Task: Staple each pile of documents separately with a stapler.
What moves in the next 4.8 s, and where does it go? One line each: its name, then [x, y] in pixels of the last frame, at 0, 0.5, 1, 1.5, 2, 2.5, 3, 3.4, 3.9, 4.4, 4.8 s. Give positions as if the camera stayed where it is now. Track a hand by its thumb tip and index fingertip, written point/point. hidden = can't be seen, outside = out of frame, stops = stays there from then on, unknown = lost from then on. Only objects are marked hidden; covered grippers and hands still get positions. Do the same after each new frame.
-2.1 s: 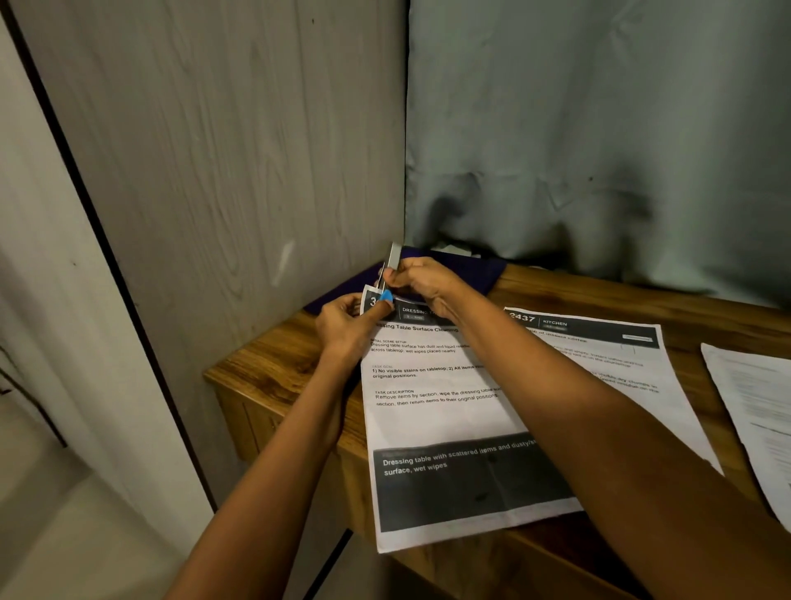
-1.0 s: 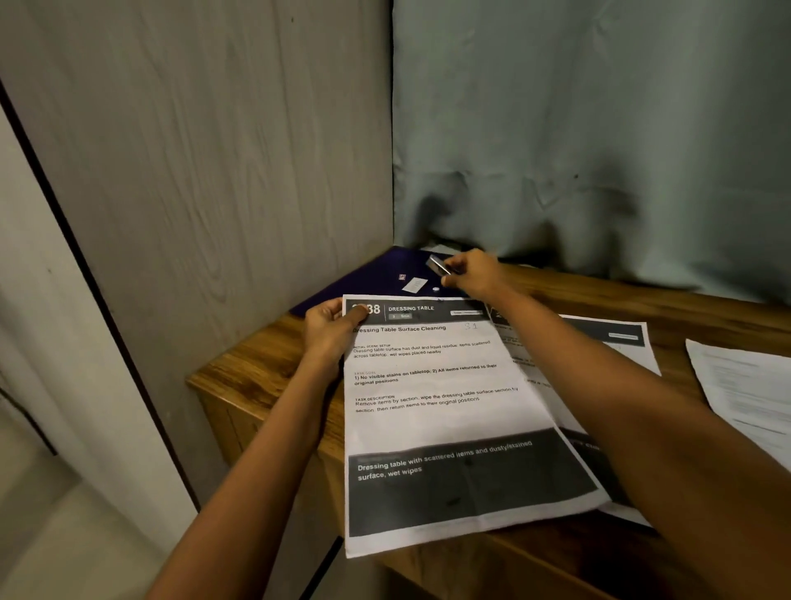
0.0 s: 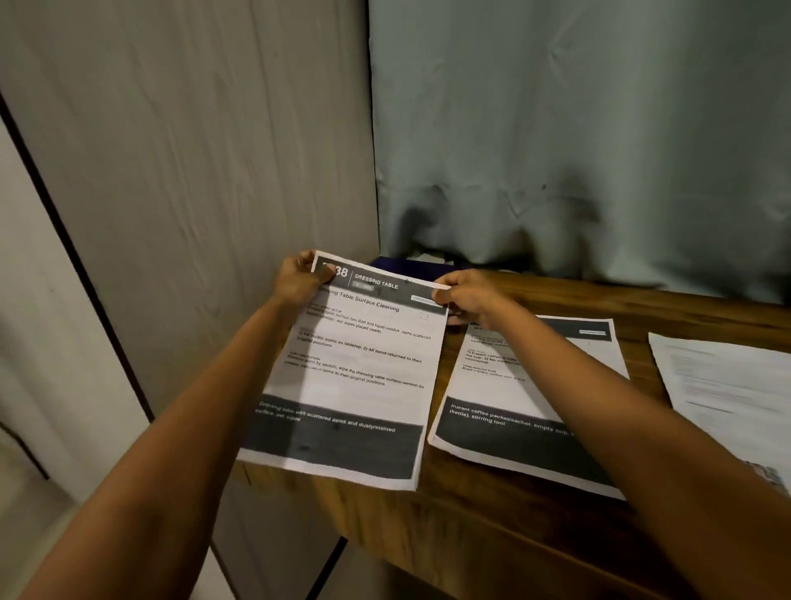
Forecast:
paper stack headed 3638 Dressing Table: [356, 367] [317, 372] [319, 379] [343, 383] stops
paper stack headed 2437 Kitchen: [525, 390] [525, 390] [525, 390] [525, 390] [542, 389] [562, 345] [544, 283] [552, 286] [562, 278] [555, 285] [554, 288]
left hand: [330, 269]/[327, 265] [414, 391]/[384, 339] [399, 380]/[386, 348] [477, 371]/[459, 358] [486, 365]/[470, 350] [487, 329]/[484, 318] [481, 261]/[472, 248] [496, 180]/[496, 175] [567, 110]/[567, 83] [539, 117]/[531, 126] [511, 120]/[514, 125]
right hand: [431, 295]/[429, 291] [419, 303]/[421, 301] [455, 288]/[460, 283] [608, 343]/[613, 352] [611, 377]/[613, 363] [640, 340]/[632, 325] [635, 267]/[628, 254] [659, 180]/[641, 172] [663, 166]/[645, 161] [651, 179]/[631, 174] [649, 172]/[707, 126]

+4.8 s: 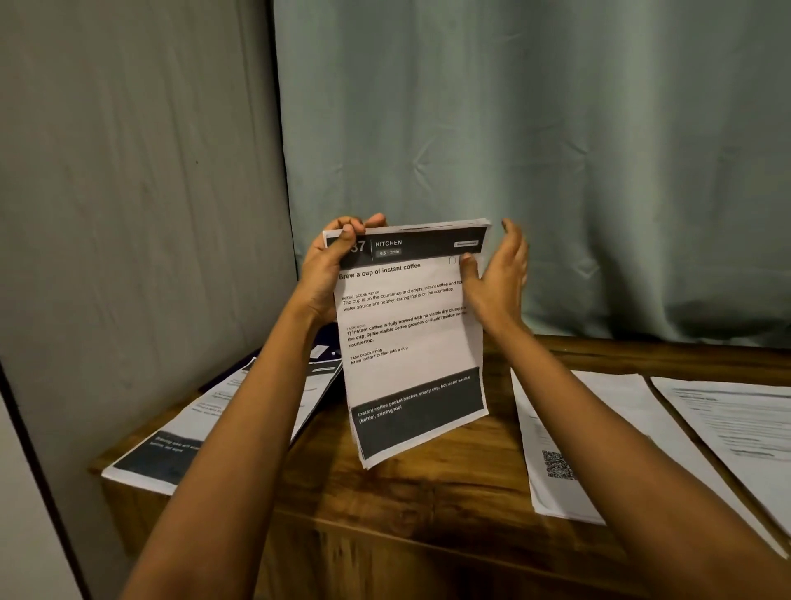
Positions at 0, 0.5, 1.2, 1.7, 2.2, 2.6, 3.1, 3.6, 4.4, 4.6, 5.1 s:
paper stack headed 2437 Kitchen: [410, 338] [404, 347] [412, 352] [423, 416] [418, 445] [420, 450] stops
left hand: [361, 227]/[362, 231] [358, 232]/[366, 223] [359, 271]/[364, 268] [352, 334]/[359, 315] [365, 368]/[371, 350] [373, 368]/[377, 363] [354, 349]/[379, 359] [355, 349]/[381, 361] [363, 348]/[386, 359] stops
right hand: [466, 254]/[496, 226] [433, 237]/[427, 237] [453, 263]/[447, 261] [441, 341]/[442, 342] [381, 349]/[374, 330] [370, 351]/[366, 343] [372, 348]/[371, 343] [370, 352]/[370, 343] [371, 346]/[368, 340] [370, 348]/[368, 340] [369, 353]/[368, 339]

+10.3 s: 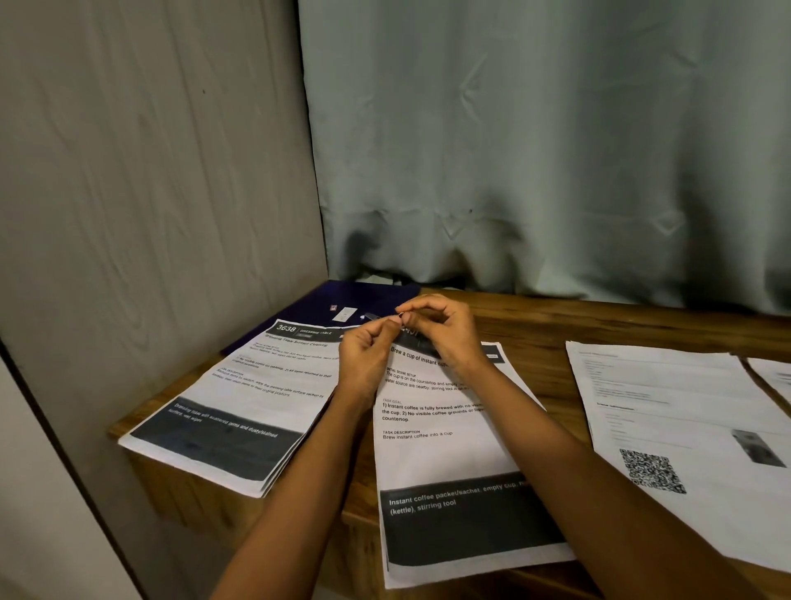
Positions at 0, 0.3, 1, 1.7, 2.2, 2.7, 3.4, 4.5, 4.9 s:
small blue and silver stapler: [373, 315] [373, 315] [373, 315] [373, 315] [373, 315] [387, 321] [424, 293] [412, 314] [405, 315]
paper stack headed 2437 Kitchen: [457, 437] [455, 434] [457, 431] [458, 436] [460, 453] [461, 454] [466, 450] stops
left hand: [397, 320]/[411, 326] [384, 316]/[397, 322] [391, 315]/[404, 310] [371, 321]/[378, 318] [369, 344]/[379, 340] [370, 346]/[382, 341] [380, 338]/[389, 331] [382, 327]/[392, 319] [384, 328]/[392, 316]
right hand: [399, 317]/[397, 307] [412, 322]/[409, 318] [410, 320]/[407, 319] [475, 328]/[473, 331] [480, 341]/[482, 348] [386, 339]/[402, 324] [415, 299]/[412, 299] [405, 319]/[402, 316] [397, 322]/[395, 321]

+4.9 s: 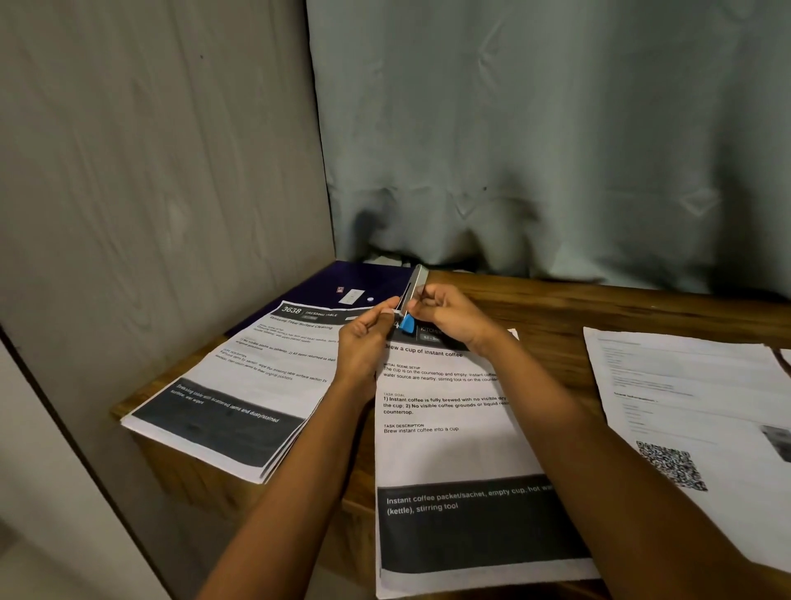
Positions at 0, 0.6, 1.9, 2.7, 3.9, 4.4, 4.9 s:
small blue and silver stapler: [413, 298] [417, 299] [511, 311] hidden [522, 326] stops
paper stack headed 2437 Kitchen: [473, 434] [473, 433] [477, 434] [474, 408] [268, 376] stops
left hand: [392, 312]/[400, 299] [412, 326]/[409, 324] [398, 328]/[395, 321] [384, 309]/[383, 304] [188, 356]/[207, 334] [295, 342]/[285, 321] [525, 393]/[501, 367]
right hand: [405, 305]/[403, 304] [408, 315]/[404, 307] [510, 311]/[524, 313] [511, 342]/[499, 343] [354, 355]/[352, 335] [390, 367]/[398, 342] [574, 392]/[588, 368]

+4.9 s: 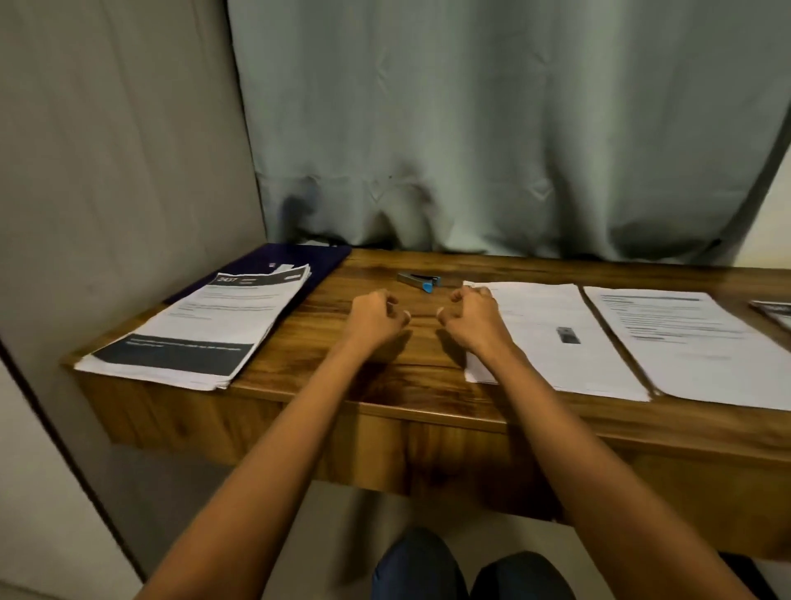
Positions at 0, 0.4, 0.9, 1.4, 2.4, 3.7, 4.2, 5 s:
paper stack with QR code and photo: [544, 334] [529, 332] [503, 342] [491, 353] [493, 224] [470, 260] [459, 250] [463, 237]
left hand: [408, 313]/[395, 301] [495, 331]/[478, 317] [470, 336]/[462, 326] [447, 328]/[443, 320] [435, 207]/[427, 200] [433, 170]/[436, 165] [414, 173]/[414, 170] [428, 217]/[428, 215]
right hand: [439, 309]/[451, 296] [562, 329]/[585, 332] [554, 344]/[583, 333] [539, 331]/[553, 329] [559, 211]/[560, 198] [536, 210]/[527, 204] [525, 220]/[518, 219] [518, 250]/[516, 243]

